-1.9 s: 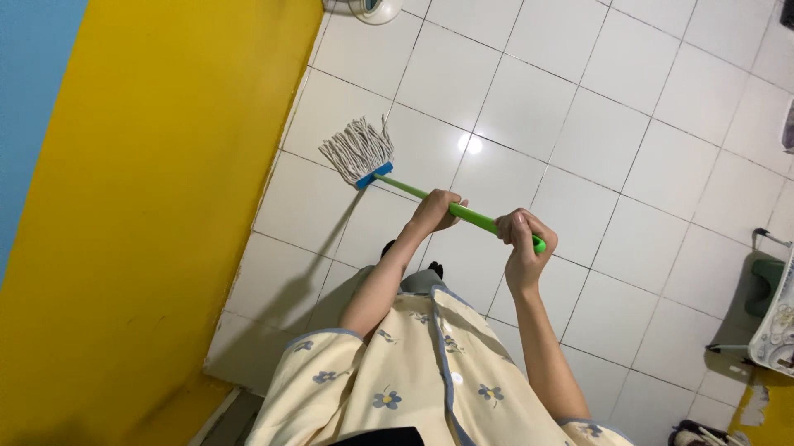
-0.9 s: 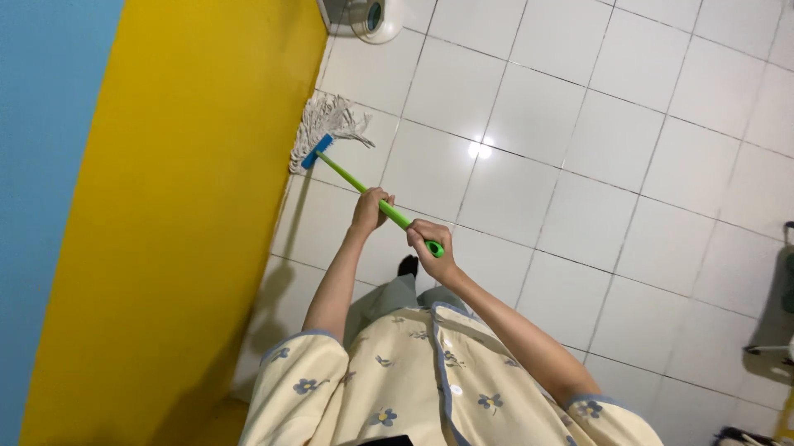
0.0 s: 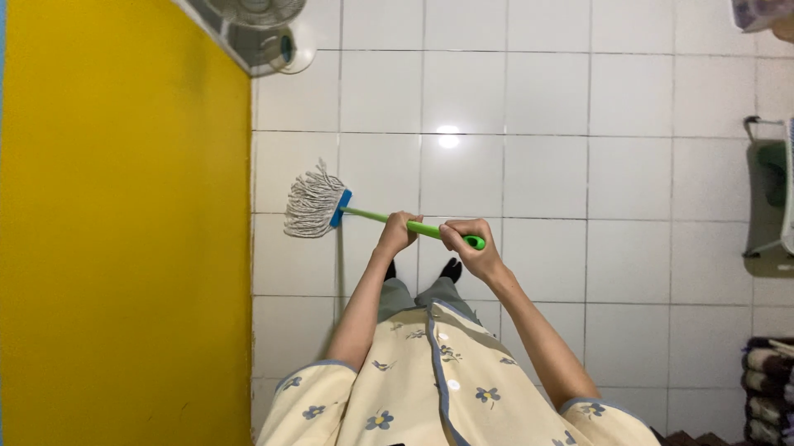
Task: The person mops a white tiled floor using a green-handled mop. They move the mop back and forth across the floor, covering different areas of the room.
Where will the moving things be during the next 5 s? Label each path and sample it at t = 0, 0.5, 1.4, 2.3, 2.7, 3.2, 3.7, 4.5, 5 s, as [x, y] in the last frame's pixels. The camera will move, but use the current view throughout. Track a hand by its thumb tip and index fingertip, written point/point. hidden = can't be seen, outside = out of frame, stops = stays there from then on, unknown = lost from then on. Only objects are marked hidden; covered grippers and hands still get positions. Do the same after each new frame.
green-handled string mop: [382, 218] [547, 199] [430, 145] [270, 116] [314, 113] [514, 73] [564, 70] [310, 36] [284, 30]
left hand: [425, 217]/[419, 233] [571, 225]/[562, 233] [463, 159]/[461, 171] [313, 132]/[311, 147] [348, 132]/[350, 145] [547, 109]/[541, 119] [587, 117]/[585, 122] [347, 53]/[351, 66] [326, 60]/[325, 75]
right hand: [440, 226]/[456, 254] [652, 238]/[640, 276] [500, 144]/[500, 177] [299, 121]/[314, 141] [350, 114]/[365, 136] [615, 43]/[606, 82] [673, 60]/[657, 101] [362, 22]/[369, 42] [321, 3]/[337, 27]

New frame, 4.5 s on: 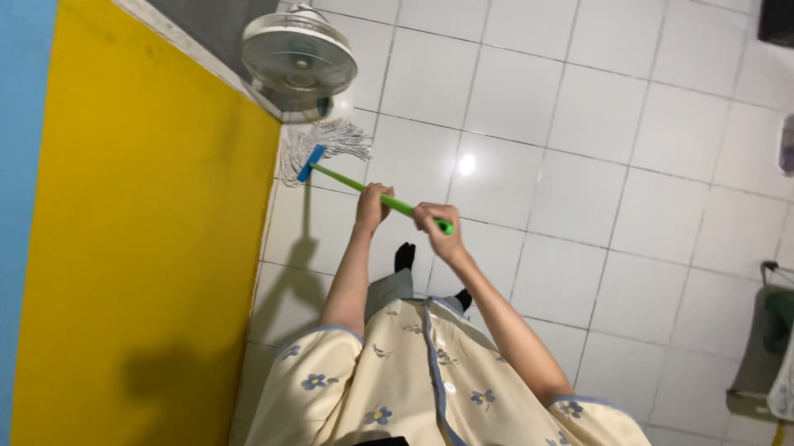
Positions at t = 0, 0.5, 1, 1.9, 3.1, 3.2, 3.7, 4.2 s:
green-handled string mop: [360, 187] [334, 178] [440, 182] [533, 154] [480, 94] [457, 87] [449, 74] [546, 69]
left hand: [392, 189]/[393, 199] [369, 185]/[364, 199] [474, 186]/[464, 206] [540, 173]/[533, 182] [494, 117]/[492, 127] [473, 109]/[466, 120] [465, 101]/[455, 115] [551, 101]/[548, 107]
right hand: [417, 214]/[420, 232] [381, 202]/[393, 228] [510, 200]/[520, 233] [626, 191]/[622, 222] [561, 99]/[567, 125] [529, 89]/[536, 116] [519, 71]/[531, 100] [649, 74]/[642, 102]

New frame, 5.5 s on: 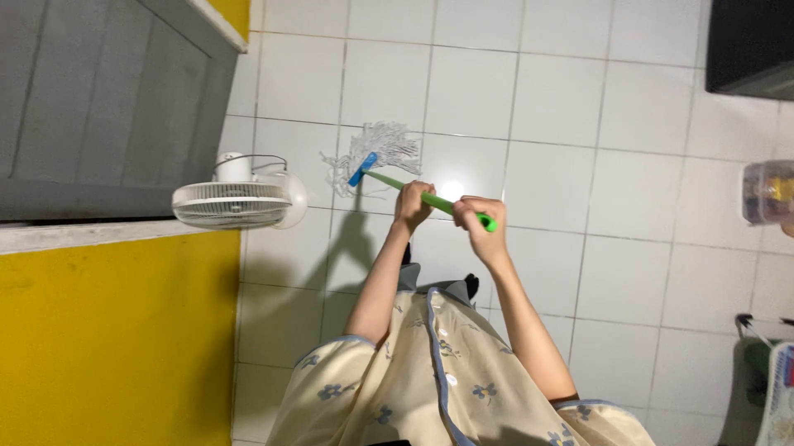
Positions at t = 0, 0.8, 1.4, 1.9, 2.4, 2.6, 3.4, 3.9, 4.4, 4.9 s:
green-handled string mop: [401, 186] [352, 166] [551, 121] [582, 114] [421, 72] [377, 59] [391, 59] [536, 42] [545, 22] outside
left hand: [434, 191]/[435, 201] [383, 169]/[377, 183] [563, 155]/[566, 155] [589, 154]/[592, 157] [446, 96]/[446, 108] [403, 82]/[400, 98] [415, 84]/[412, 99] [562, 70]/[553, 87] [562, 56]/[555, 71] [546, 28]/[539, 37]
right hand: [455, 205]/[459, 231] [396, 181]/[410, 202] [643, 130]/[639, 163] [681, 129]/[669, 165] [486, 63]/[492, 88] [421, 50]/[433, 74] [446, 46]/[460, 68] [644, 15]/[647, 51] [649, 1]/[648, 42] outside

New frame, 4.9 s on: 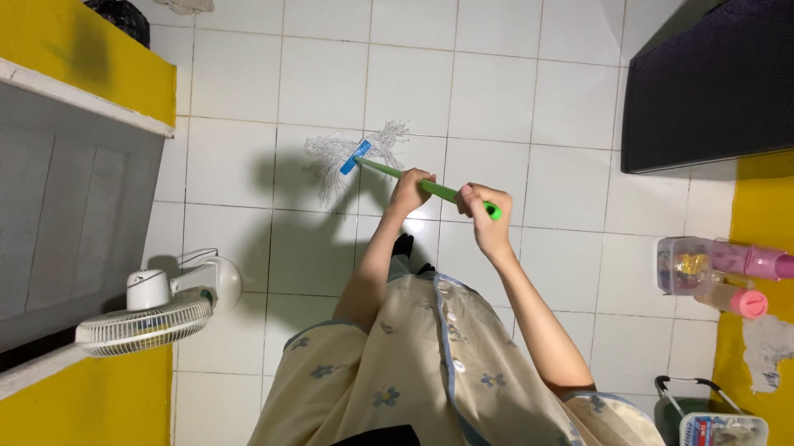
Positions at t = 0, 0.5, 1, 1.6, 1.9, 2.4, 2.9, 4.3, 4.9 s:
green-handled string mop: [399, 175] [397, 154] [403, 165] [418, 180] [419, 178] [510, 180] [682, 233] [430, 241] [567, 254]
left hand: [436, 183]/[431, 190] [456, 157]/[433, 174] [443, 176]/[427, 186] [449, 189]/[435, 199] [446, 190]/[432, 201] [513, 192]/[505, 205] [667, 266]/[651, 267] [441, 233]/[437, 245] [568, 253]/[557, 263]
right hand: [461, 187]/[464, 220] [548, 192]/[554, 231] [471, 196]/[477, 228] [484, 209]/[485, 240] [473, 213]/[482, 242] [586, 230]/[584, 253] [761, 309]/[732, 326] [490, 275]/[500, 298] [672, 316]/[668, 341]

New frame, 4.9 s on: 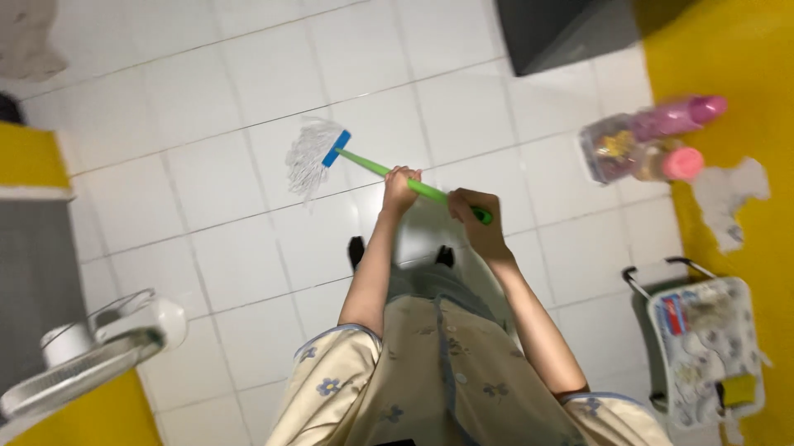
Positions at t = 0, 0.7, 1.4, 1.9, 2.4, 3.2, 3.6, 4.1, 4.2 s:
green-handled string mop: [385, 172] [554, 195] [358, 278] [302, 315] [404, 292] [612, 287] [506, 295] [396, 332] [397, 352]
left hand: [423, 173]/[419, 188] [576, 211]/[555, 222] [396, 248]/[396, 258] [333, 284]/[335, 299] [435, 264]/[432, 278] [623, 289]/[607, 295] [527, 272]/[520, 278] [417, 296]/[418, 303] [413, 308]/[415, 319]
right hand: [452, 195]/[457, 222] [626, 247]/[613, 281] [420, 286]/[433, 315] [339, 348]/[359, 366] [485, 322]/[500, 350] [706, 364]/[695, 395] [603, 347]/[611, 379] [464, 360]/[484, 384] [459, 374]/[483, 394]

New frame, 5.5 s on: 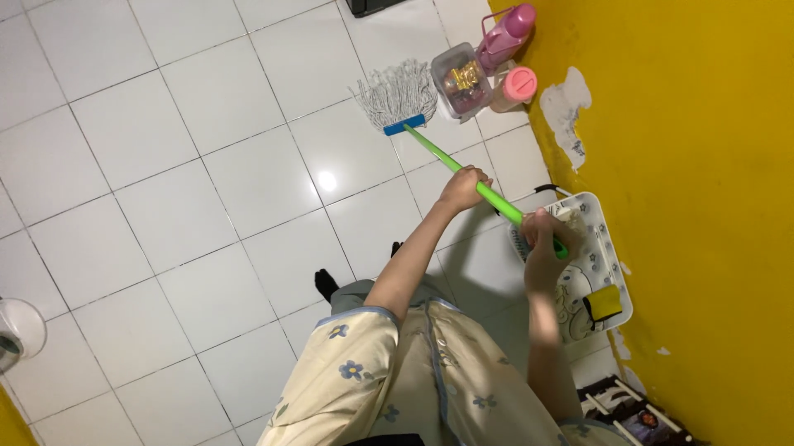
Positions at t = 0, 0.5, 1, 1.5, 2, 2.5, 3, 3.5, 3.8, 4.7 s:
green-handled string mop: [455, 167] [378, 199] [220, 285] [256, 317] [372, 233] [483, 225] [415, 260] [279, 353] [254, 390] [352, 348]
left hand: [492, 183]/[483, 192] [421, 193]/[419, 199] [266, 256]/[270, 264] [295, 276]/[301, 292] [408, 216]/[403, 227] [507, 228]/[499, 233] [451, 242]/[445, 246] [320, 308]/[319, 310] [293, 343]/[296, 354] [375, 307]/[378, 320]
right hand: [543, 210]/[536, 246] [457, 218]/[464, 254] [258, 299]/[276, 316] [288, 326]/[315, 341] [441, 278]/[453, 310] [556, 292]/[546, 322] [496, 304]/[505, 336] [323, 394]/[342, 408] [292, 442]/outside [410, 401]/[430, 416]

